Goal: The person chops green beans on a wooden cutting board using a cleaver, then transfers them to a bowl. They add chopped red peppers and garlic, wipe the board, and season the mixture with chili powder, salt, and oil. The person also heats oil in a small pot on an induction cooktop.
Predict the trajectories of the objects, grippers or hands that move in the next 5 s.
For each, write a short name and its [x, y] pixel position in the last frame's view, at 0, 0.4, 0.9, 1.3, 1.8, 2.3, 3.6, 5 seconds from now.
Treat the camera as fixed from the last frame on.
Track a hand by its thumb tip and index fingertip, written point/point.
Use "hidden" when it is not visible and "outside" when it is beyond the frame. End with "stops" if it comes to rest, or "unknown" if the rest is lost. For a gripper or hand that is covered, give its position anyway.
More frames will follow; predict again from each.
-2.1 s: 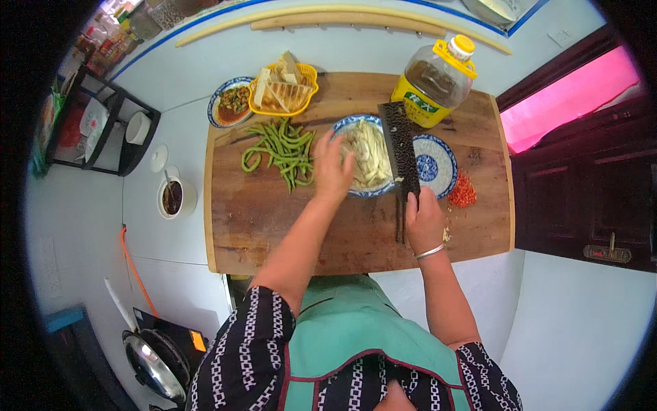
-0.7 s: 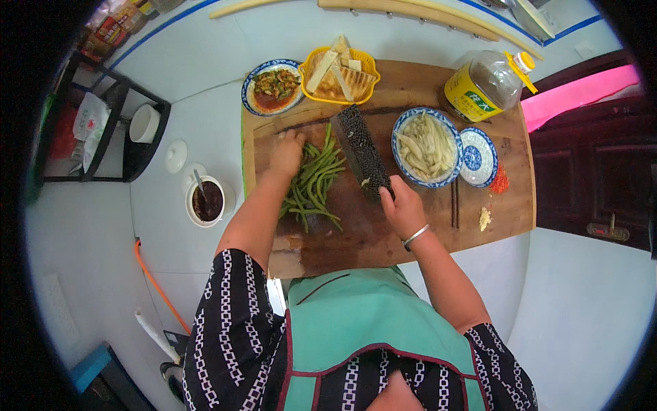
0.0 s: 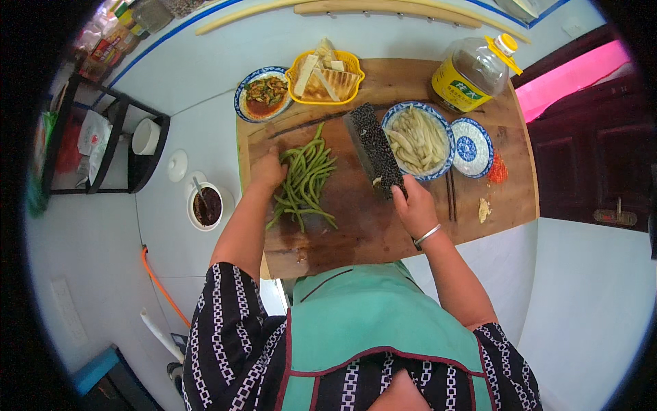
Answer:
cleaver with hammered blade: [375, 152] [389, 148] [396, 163] [384, 179] [373, 188] [367, 183] [355, 193] [334, 205]
bunch of green beans: [305, 182] [305, 177] [313, 187] [328, 212] [329, 212] [335, 209] [337, 213] [341, 209]
left hand: [280, 162]/[275, 152] [286, 128]/[279, 120] [333, 185]/[320, 159] [359, 204]/[354, 178] [358, 211]/[352, 187] [350, 217]/[343, 187] [342, 220]/[333, 195] [328, 225]/[321, 207]
right hand: [395, 188]/[403, 186] [405, 187]/[414, 186] [415, 199]/[422, 198] [413, 213]/[413, 208] [397, 212]/[396, 206] [393, 218]/[393, 213] [375, 228]/[376, 223] [358, 240]/[358, 233]

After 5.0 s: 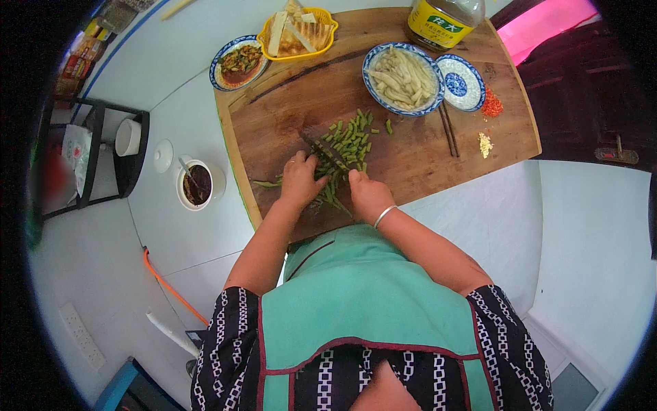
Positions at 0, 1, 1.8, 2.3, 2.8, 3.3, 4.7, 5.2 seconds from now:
cleaver with hammered blade: [326, 155] [319, 156] [320, 155] [346, 131] [340, 134] [324, 151] [339, 150] [341, 145]
bunch of green beans: [335, 159] [331, 159] [333, 157] [353, 139] [350, 142] [348, 145] [349, 142] [350, 138]
left hand: [324, 179]/[314, 162] [300, 178]/[293, 159] [305, 175]/[307, 162] [337, 156]/[329, 147] [323, 183]/[302, 151] [324, 191]/[299, 159] [333, 192]/[303, 172] [339, 178]/[318, 152]
right hand: [358, 188]/[357, 181] [355, 186]/[353, 178] [356, 183]/[356, 177] [379, 163]/[378, 158] [370, 169]/[370, 162] [359, 185]/[359, 176] [379, 167]/[377, 163] [382, 169]/[380, 163]

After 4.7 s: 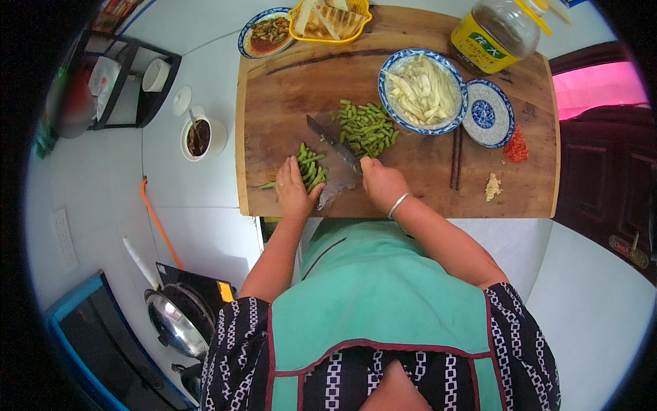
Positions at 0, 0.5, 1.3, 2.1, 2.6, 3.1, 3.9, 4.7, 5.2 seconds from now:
cleaver with hammered blade: [335, 145] [337, 140] [337, 141] [312, 156] [305, 163] [302, 166] [285, 180] [360, 189] [354, 148]
bunch of green beans: [351, 139] [349, 139] [310, 147] [297, 161] [294, 164] [293, 167] [284, 173] [304, 187] [304, 187]
left hand: [319, 182]/[295, 155] [329, 171]/[314, 140] [320, 175]/[311, 159] [312, 183]/[305, 168] [306, 187]/[301, 177] [299, 190]/[294, 184] [287, 195]/[282, 186] [320, 192]/[318, 188] [301, 180]/[316, 170]
right hand: [369, 174]/[369, 169] [371, 177]/[370, 170] [360, 183]/[360, 178] [341, 193]/[340, 185] [336, 198]/[336, 192] [331, 201]/[331, 194] [316, 207]/[315, 201] [406, 211]/[401, 206] [384, 178]/[387, 179]

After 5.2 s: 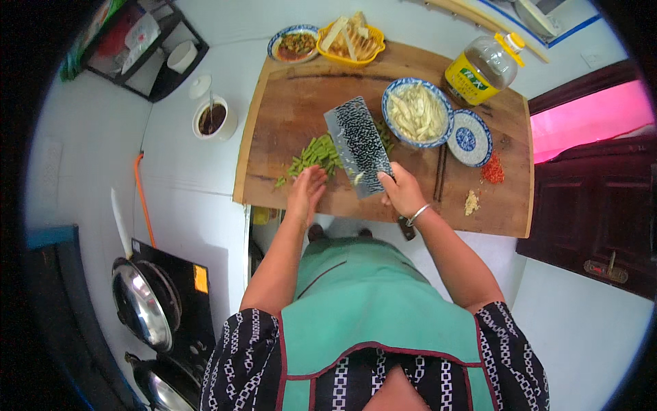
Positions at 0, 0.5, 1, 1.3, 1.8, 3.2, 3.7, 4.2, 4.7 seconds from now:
cleaver with hammered blade: [358, 147] [362, 188] [398, 193] [367, 184] [368, 177] [399, 183] [389, 179] [365, 171] [432, 131]
bunch of green beans: [323, 152] [323, 152] [338, 141] [353, 137] [368, 132] [379, 133] [371, 149] [365, 146] [439, 105]
left hand: [305, 171]/[318, 167] [307, 127]/[331, 124] [314, 188]/[294, 154] [356, 177]/[345, 140] [370, 172]/[362, 138] [382, 141]/[387, 119] [360, 158]/[365, 131] [371, 161]/[365, 137] [440, 126]/[433, 93]
right hand: [380, 176]/[383, 179] [375, 209]/[373, 218] [394, 214]/[394, 221] [362, 204]/[368, 211] [358, 199]/[362, 206] [396, 204]/[397, 213] [387, 201]/[389, 208] [356, 191]/[361, 198] [424, 149]/[426, 153]

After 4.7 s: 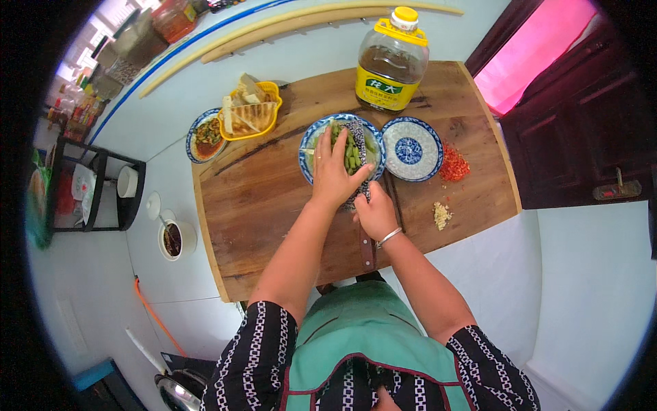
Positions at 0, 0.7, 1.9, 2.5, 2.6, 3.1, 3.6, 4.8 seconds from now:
cleaver with hammered blade: [360, 173] [424, 189] [469, 163] [452, 174] [462, 170] [384, 148] [446, 156] [406, 171]
pile of chopped red peppers: [454, 164] [454, 164] [452, 161] [449, 166] [458, 162] [370, 136] [351, 139] [339, 146]
left hand: [366, 164]/[343, 132] [364, 162]/[352, 135] [453, 171]/[433, 154] [459, 162]/[438, 149] [466, 160]/[446, 147] [377, 133]/[357, 122] [349, 137]/[340, 129] [396, 149]/[379, 134]
right hand: [359, 196]/[365, 198] [439, 222]/[438, 222] [484, 178]/[487, 182] [463, 192]/[467, 194] [472, 191]/[475, 195] [399, 168]/[406, 172] [463, 178]/[464, 183] [423, 200]/[430, 201]

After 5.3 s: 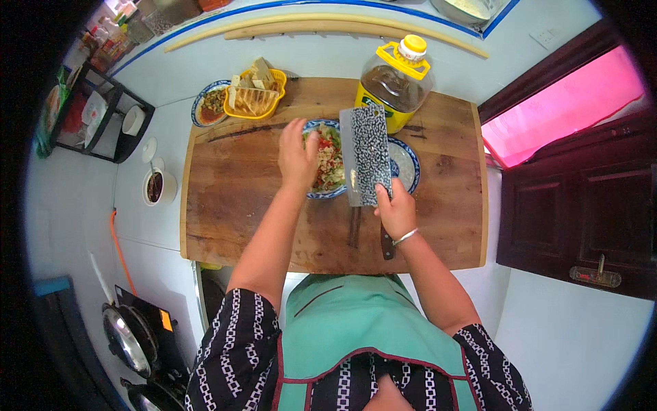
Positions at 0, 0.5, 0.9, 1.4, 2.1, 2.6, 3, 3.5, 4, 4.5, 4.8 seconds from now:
cleaver with hammered blade: [366, 156] [347, 141] [294, 148] [334, 135] [377, 183] [320, 212] [249, 401] outside outside outside outside
dark grey and yellow cloth: hidden hidden hidden hidden hidden outside outside outside [207, 406] outside outside
left hand: [314, 134]/[304, 121] [295, 132]/[296, 129] [288, 129]/[311, 129] [277, 141]/[290, 147] [317, 135]/[303, 114] [252, 246]/[261, 234] outside/[256, 403] outside [218, 400]/[210, 400] outside outside
right hand: [378, 187]/[386, 194] [365, 171]/[375, 174] [328, 175]/[336, 171] [351, 154]/[360, 156] [395, 209]/[396, 216] [350, 234]/[347, 237] [269, 396]/[274, 395] outside outside outside outside

